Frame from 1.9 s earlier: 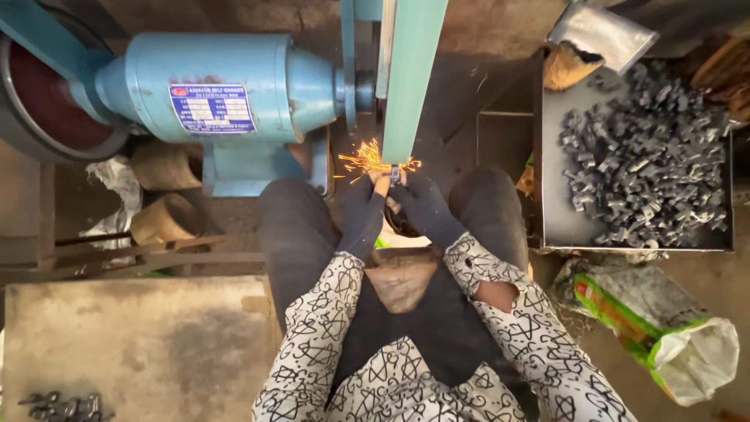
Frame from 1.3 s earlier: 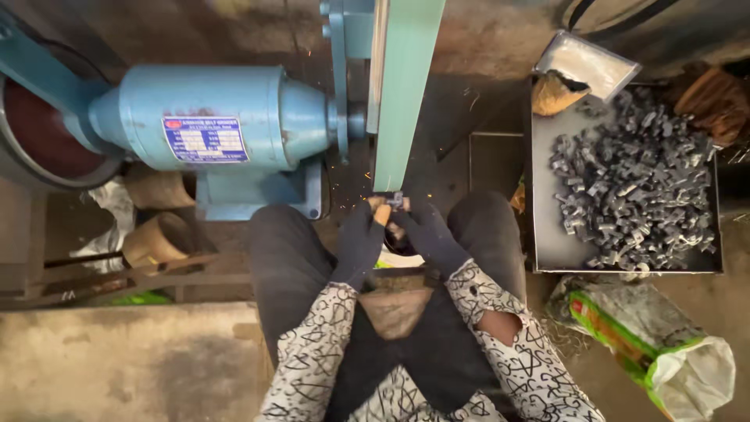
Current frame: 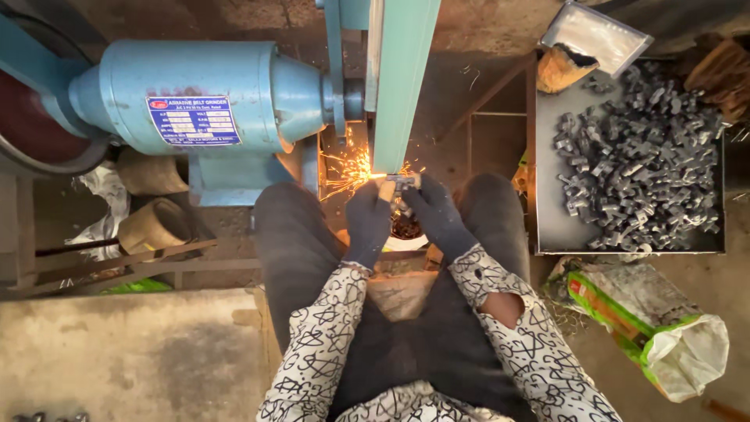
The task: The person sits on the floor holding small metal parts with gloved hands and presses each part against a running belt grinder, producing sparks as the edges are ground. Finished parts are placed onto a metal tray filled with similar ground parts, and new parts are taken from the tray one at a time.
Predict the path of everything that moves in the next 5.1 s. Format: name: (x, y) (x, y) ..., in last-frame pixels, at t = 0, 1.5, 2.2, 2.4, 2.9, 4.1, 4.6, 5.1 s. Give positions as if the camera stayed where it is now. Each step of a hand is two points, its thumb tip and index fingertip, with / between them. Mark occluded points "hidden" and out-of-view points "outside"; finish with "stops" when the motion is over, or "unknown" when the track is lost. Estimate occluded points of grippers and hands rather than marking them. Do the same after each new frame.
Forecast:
small metal part: hidden hidden hidden hidden (378, 208) (395, 181) (390, 185) (399, 184)
left hand: (390, 184)/(391, 184) (401, 197)/(404, 201) (412, 238)/(402, 232) (413, 223)/(405, 221) (371, 195)/(378, 187) (384, 190)/(383, 199) (388, 196)/(392, 186) (386, 188)/(389, 193)
right hand: (405, 189)/(400, 186) (444, 187)/(452, 170) (555, 186)/(551, 181) (539, 169)/(539, 160) (377, 221)/(373, 224) (395, 193)/(392, 198) (400, 200)/(396, 196) (403, 191)/(401, 193)

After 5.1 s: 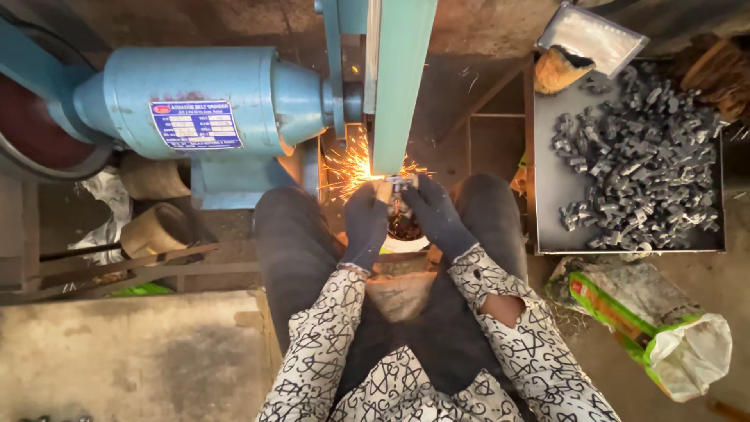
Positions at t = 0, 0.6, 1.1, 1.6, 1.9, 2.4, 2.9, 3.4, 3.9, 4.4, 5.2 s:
small metal part: hidden hidden hidden hidden hidden (376, 204) (387, 183) (394, 187) (396, 183) (387, 180) (396, 196)
left hand: (387, 187)/(390, 192) (385, 194)/(385, 183) (390, 187)/(393, 186) (412, 247)/(408, 228) (418, 208)/(417, 197) (368, 186)/(373, 179) (375, 191)/(383, 187) (383, 195)/(386, 185) (387, 200)/(386, 201) (379, 182)/(385, 180) (386, 199)/(385, 185)
right hand: (404, 190)/(403, 191) (404, 200)/(402, 195) (402, 180)/(398, 184) (551, 160)/(582, 142) (490, 191)/(492, 182) (377, 215)/(374, 224) (382, 194)/(384, 200) (395, 197)/(393, 189) (400, 199)/(397, 187) (396, 189)/(392, 189) (402, 202)/(399, 196)

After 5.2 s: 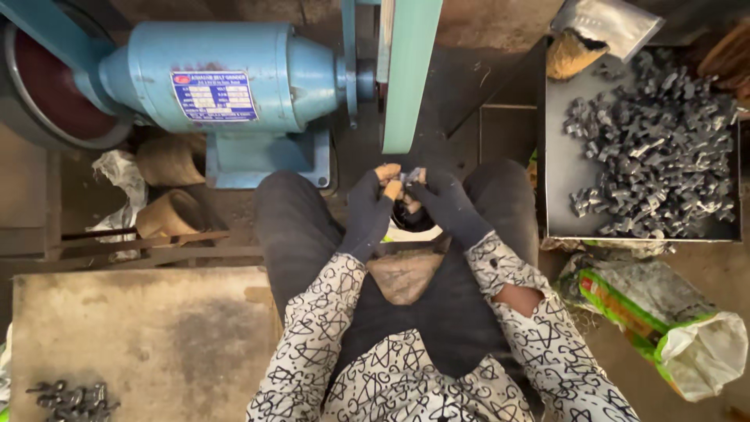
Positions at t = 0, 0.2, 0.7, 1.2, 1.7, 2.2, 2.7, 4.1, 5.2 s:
small metal part: (407, 179) (404, 170) (415, 165) hidden hidden hidden hidden hidden hidden
small metal part: hidden hidden hidden hidden hidden (397, 169) (401, 173) (402, 174) (410, 181)
left hand: (396, 183)/(396, 169) (394, 173)/(397, 166) (401, 171)/(406, 172) (432, 219)/(422, 218) (384, 165)/(391, 164) (386, 171)/(393, 165) (391, 177)/(396, 171) (394, 180)/(400, 172) (398, 178)/(405, 177)
right hand: (413, 186)/(409, 180) (411, 170)/(409, 174) (427, 164)/(423, 164) (555, 106)/(560, 103) (409, 193)/(407, 193) (392, 185)/(385, 192) (399, 189)/(399, 189) (401, 185)/(388, 176) (423, 187)/(422, 172)

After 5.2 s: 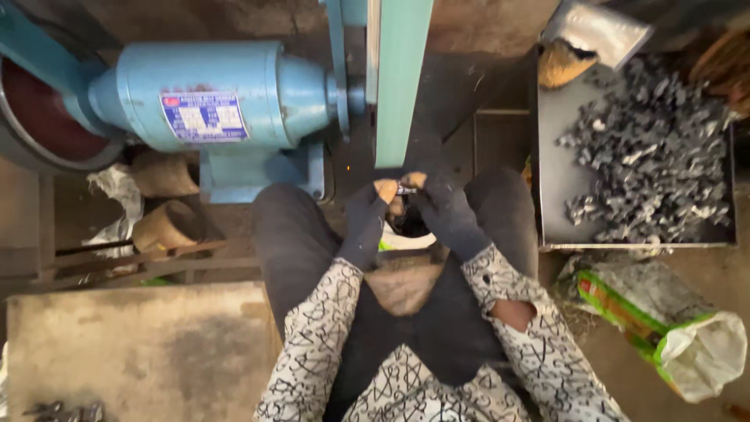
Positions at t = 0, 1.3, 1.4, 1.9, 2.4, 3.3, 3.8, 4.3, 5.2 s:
small metal part: hidden hidden hidden (383, 205) (390, 177) (402, 176) (396, 183) (408, 178) (400, 177)
left hand: (392, 186)/(399, 184) (425, 235)/(418, 226) (428, 239)/(419, 232) (378, 181)/(386, 176) (382, 183)/(389, 177) (391, 191)/(390, 195) (391, 187)/(397, 179) (395, 183)/(397, 183) (390, 181)/(392, 176)
right hand: (417, 195)/(416, 180) (533, 154)/(547, 125) (568, 146)/(564, 131) (406, 196)/(409, 193) (388, 193)/(382, 195) (404, 187)/(398, 187) (404, 192)/(395, 190) (413, 183)/(410, 184) (406, 177)/(405, 182)

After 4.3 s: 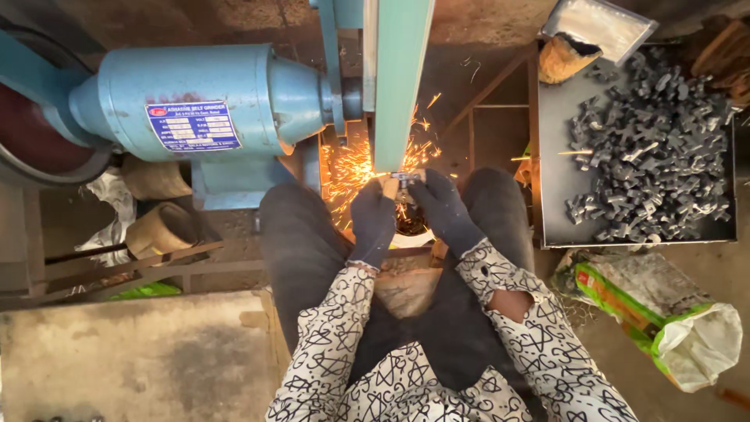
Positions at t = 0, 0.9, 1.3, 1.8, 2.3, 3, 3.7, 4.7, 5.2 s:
small metal part: hidden hidden hidden hidden (388, 206) (389, 181) (398, 176) (407, 177) (401, 188)
left hand: (392, 184)/(394, 183) (387, 182)/(389, 176) (389, 183)/(388, 177) (427, 232)/(417, 219) (377, 192)/(381, 187) (379, 185)/(387, 181) (389, 191)/(387, 187) (394, 181)/(394, 178) (385, 191)/(383, 178)
right hand: (411, 183)/(407, 185) (403, 177)/(402, 182) (416, 174)/(413, 168) (589, 128)/(596, 119) (397, 209)/(399, 205) (389, 192)/(393, 197) (403, 187)/(400, 181) (415, 186)/(411, 182) (403, 195)/(398, 195)

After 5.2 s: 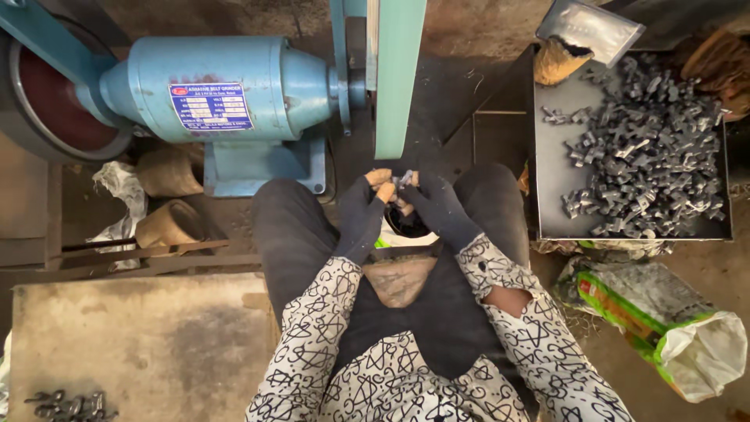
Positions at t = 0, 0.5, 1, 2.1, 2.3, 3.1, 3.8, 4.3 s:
small metal part: hidden hidden hidden hidden hidden (376, 192) (394, 172) (393, 179)
left hand: (387, 185)/(386, 173) (394, 174)/(398, 173) (427, 231)/(417, 228) (415, 215)/(401, 215) (413, 216)/(401, 215) (369, 169)/(386, 164) (385, 177)/(394, 175) (384, 182)/(390, 179)
right hand: (404, 188)/(399, 189) (410, 171)/(405, 167) (547, 128)/(551, 117) (532, 412)/(554, 400) (519, 401)/(537, 385) (384, 199)/(385, 198) (395, 186)/(393, 187) (393, 194)/(397, 194)

